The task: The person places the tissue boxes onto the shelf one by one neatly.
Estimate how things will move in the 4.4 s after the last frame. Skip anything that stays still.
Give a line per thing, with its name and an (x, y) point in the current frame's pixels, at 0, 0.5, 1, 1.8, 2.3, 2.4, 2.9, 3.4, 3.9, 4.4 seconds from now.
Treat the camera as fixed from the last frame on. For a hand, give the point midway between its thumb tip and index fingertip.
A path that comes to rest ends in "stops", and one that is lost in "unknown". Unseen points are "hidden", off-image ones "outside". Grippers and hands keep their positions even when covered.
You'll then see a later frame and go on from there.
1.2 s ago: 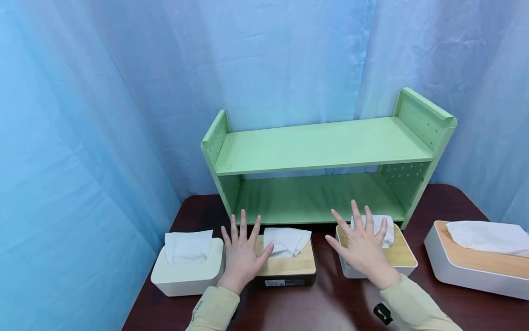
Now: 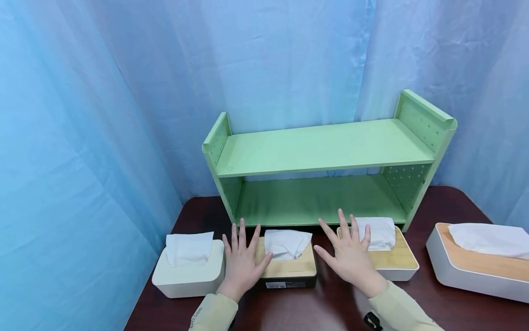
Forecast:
dark tissue box with wooden lid: (286, 262) (286, 262) (285, 261) (284, 261) (281, 241) (282, 236) (283, 231) (281, 224) (278, 215) (278, 215)
left hand: (270, 238) (277, 254) (279, 260) (279, 261) (276, 246) (276, 242) (276, 235) (275, 228) (272, 218) (269, 223)
right hand: (320, 233) (305, 249) (300, 258) (298, 260) (297, 246) (297, 242) (297, 234) (297, 225) (301, 215) (305, 218)

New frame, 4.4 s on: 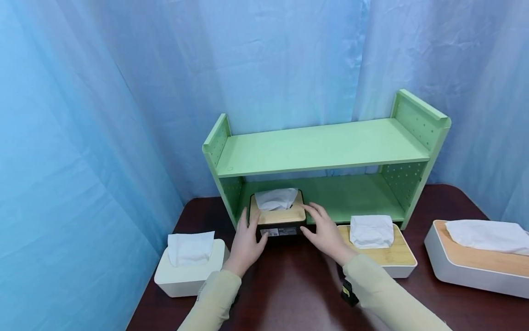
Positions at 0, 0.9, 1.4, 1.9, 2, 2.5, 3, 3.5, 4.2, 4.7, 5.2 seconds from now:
dark tissue box with wooden lid: (278, 214) (276, 209) (274, 202) stops
left hand: (269, 222) (276, 234) (275, 224) stops
right hand: (304, 216) (293, 236) (291, 223) (290, 220) unknown

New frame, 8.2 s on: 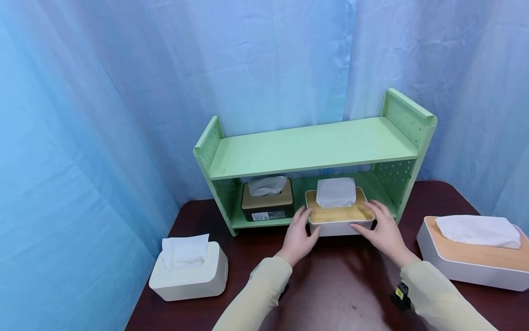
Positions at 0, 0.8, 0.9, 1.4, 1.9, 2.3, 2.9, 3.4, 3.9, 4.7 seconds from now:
small white tissue box with bamboo lid: (339, 210) (340, 209) (339, 208) (338, 200) (336, 196) stops
left hand: (321, 217) (332, 242) (332, 240) unknown
right hand: (360, 214) (355, 237) (356, 234) (354, 224) (353, 216) (350, 211) (350, 215) (350, 228) (344, 241) (330, 237)

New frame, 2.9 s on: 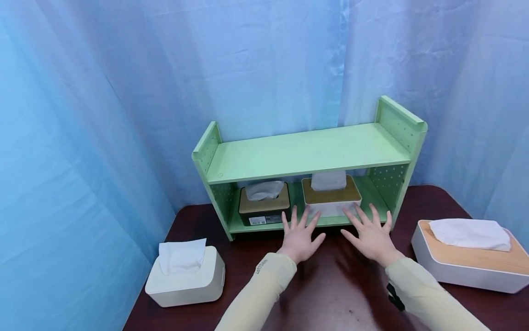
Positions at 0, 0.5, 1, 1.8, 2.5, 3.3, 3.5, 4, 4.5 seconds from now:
all-white tissue box: (185, 276) (185, 276) (185, 276) (185, 276) (189, 274) (210, 272) (216, 272) (238, 273) (253, 272)
left hand: (326, 221) (308, 232) (261, 245) (180, 263) (178, 270) (197, 269) (203, 269) (227, 270) (244, 269)
right hand: (346, 219) (346, 231) (340, 244) (326, 240) (293, 240) (276, 254) (273, 261) (266, 277) (270, 275)

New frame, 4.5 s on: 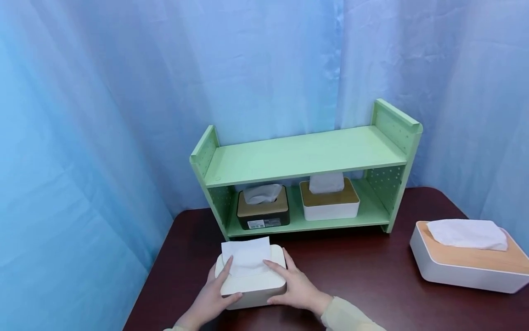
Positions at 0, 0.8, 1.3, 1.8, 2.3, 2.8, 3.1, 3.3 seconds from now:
all-white tissue box: (251, 275) (270, 270) (275, 269) (279, 270) (282, 269) (284, 262) (281, 255) (277, 243)
left hand: (243, 272) (262, 270) (266, 269) (264, 273) (267, 272) (267, 268) (262, 262) (258, 255)
right hand: (269, 278) (289, 267) (295, 268) (301, 270) (305, 271) (307, 266) (305, 259) (305, 251)

